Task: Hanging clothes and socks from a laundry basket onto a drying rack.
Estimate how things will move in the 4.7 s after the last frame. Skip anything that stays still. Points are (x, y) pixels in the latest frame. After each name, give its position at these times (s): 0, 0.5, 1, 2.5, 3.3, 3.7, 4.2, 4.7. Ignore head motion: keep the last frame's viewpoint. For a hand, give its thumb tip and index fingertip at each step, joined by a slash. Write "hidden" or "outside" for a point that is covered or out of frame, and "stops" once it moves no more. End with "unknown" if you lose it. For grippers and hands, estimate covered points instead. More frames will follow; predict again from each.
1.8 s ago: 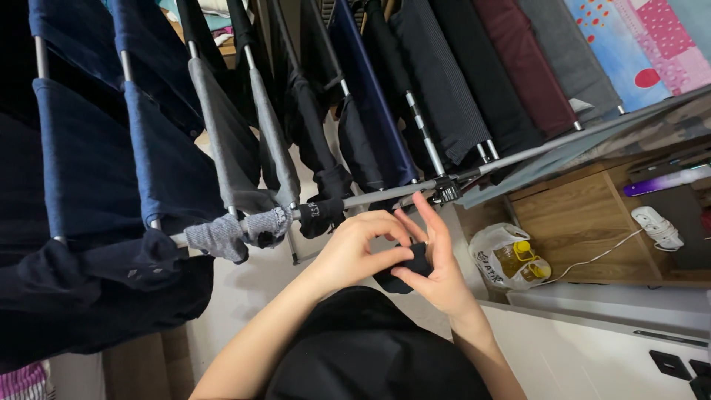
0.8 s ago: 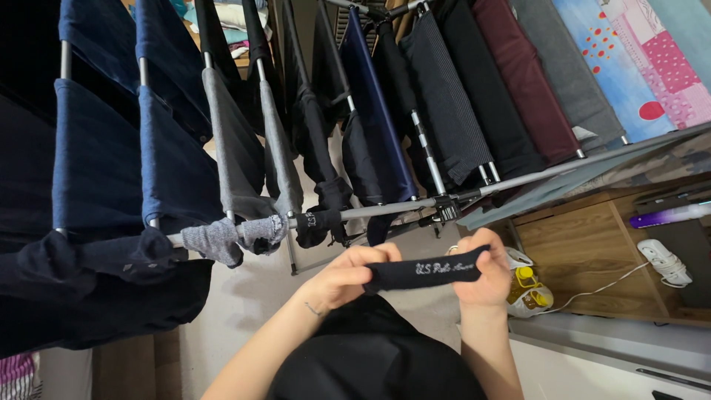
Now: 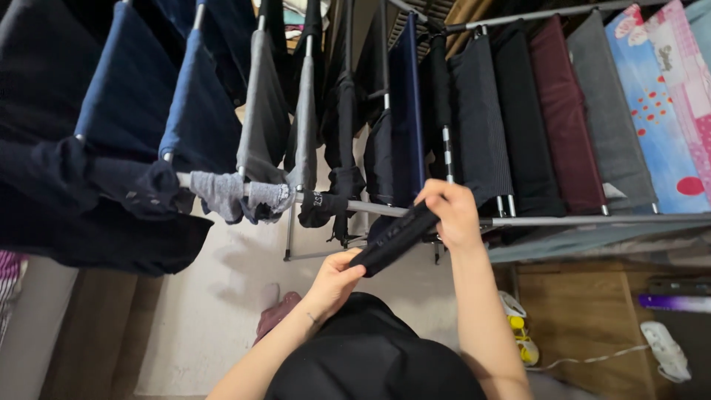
black sock with white lettering: (394, 239) (363, 209) (359, 215) hidden hidden hidden hidden (431, 175)
grey plastic laundry basket: hidden hidden hidden outside outside outside (278, 355) (387, 321)
left hand: (364, 269)/(369, 261) (353, 224)/(351, 213) (352, 229)/(350, 221) outside outside outside (214, 388)/(210, 390) (319, 364)/(322, 349)
right hand: (426, 198)/(421, 204) (354, 206)/(363, 190) (358, 232)/(366, 210) outside/(51, 385) (105, 342)/(118, 332) (226, 343)/(219, 361) (372, 398)/(366, 381) (407, 375)/(410, 373)

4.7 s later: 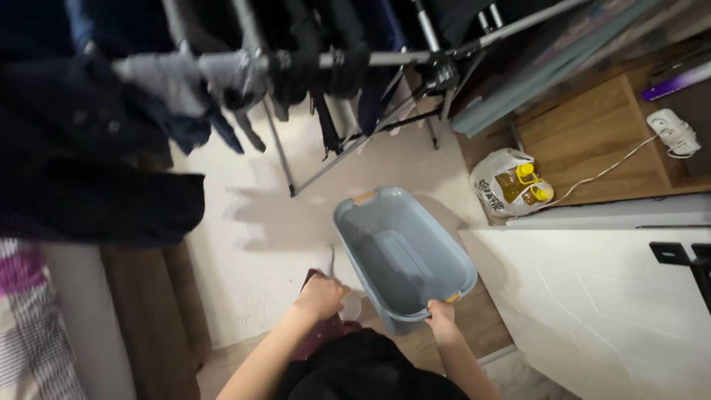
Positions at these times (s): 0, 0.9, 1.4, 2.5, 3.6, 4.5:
grey plastic laundry basket: (402, 258) (413, 205) (473, 144) (473, 144) hidden hidden
left hand: (341, 311)/(341, 296) (414, 275)/(415, 264) (409, 280)/(412, 268) (410, 264)/(412, 250) (399, 253)/(404, 239) (408, 246)/(412, 231)
right hand: (429, 304)/(431, 302) (430, 258)/(430, 260) (442, 295)/(446, 295) (468, 271)/(465, 271) (463, 264)/(460, 264) (464, 265)/(461, 264)

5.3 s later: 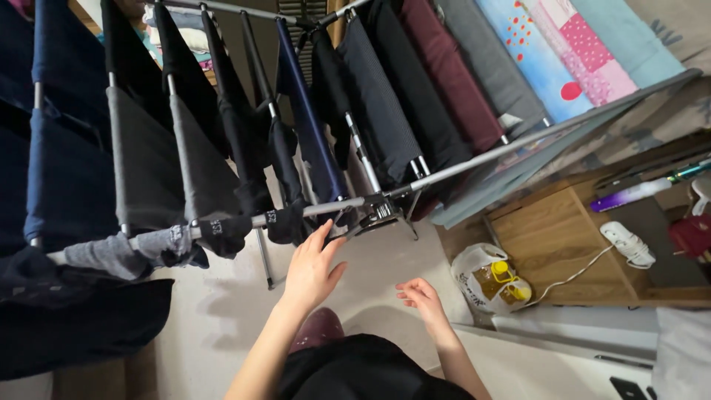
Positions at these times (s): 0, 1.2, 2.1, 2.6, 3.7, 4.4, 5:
metal clothes drying rack: (354, 136) (354, 136) (380, 106) (373, 119) (374, 141) (375, 120) (394, 86)
left hand: (343, 266)/(341, 237) (321, 186)/(301, 159) (369, 181)/(341, 166) (366, 182)/(338, 170) (361, 197)/(336, 166) (353, 191)/(341, 200) (394, 183)/(387, 164)
right hand: (408, 287)/(405, 291) (461, 136)/(471, 131) (416, 136)/(426, 130) (409, 138)/(424, 129) (412, 156)/(432, 121) (428, 170)/(442, 175) (437, 173)/(436, 161)

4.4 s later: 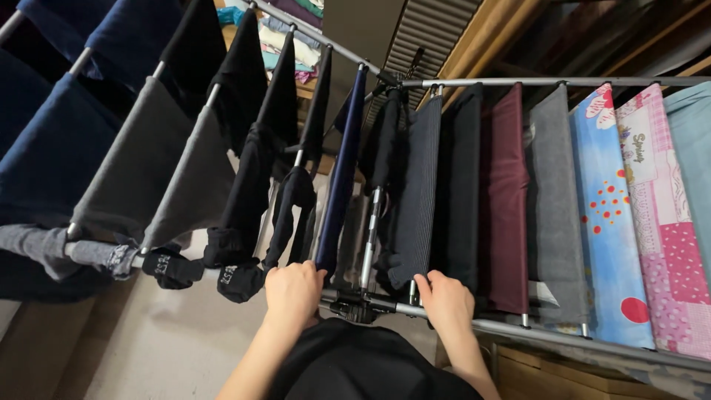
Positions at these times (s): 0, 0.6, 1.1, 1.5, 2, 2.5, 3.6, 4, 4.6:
metal clothes drying rack: (374, 206) (398, 190) stops
maroon garment: (504, 200) (504, 200) (504, 200) (494, 167) (486, 188) (485, 199) (489, 187) stops
grey garment with white patch: (554, 206) (554, 206) (554, 206) (554, 206) (554, 206) (554, 206) (518, 189) (506, 188) (523, 193)
left hand: (324, 272)/(308, 276) (367, 285)/(367, 262) (393, 283)/(402, 263) (395, 277)/(401, 258) (422, 228)/(422, 215) (487, 138)/(476, 136) (499, 116)/(505, 103) (483, 104)/(479, 97) (514, 78)/(513, 72)
right hand: (416, 275)/(430, 286) (423, 286)/(428, 270) (448, 257)/(485, 225) (515, 252)/(524, 245) (494, 276)/(502, 280) (486, 279)/(493, 287) (533, 291)/(545, 287) (530, 295)/(539, 272) (554, 326)/(554, 321)

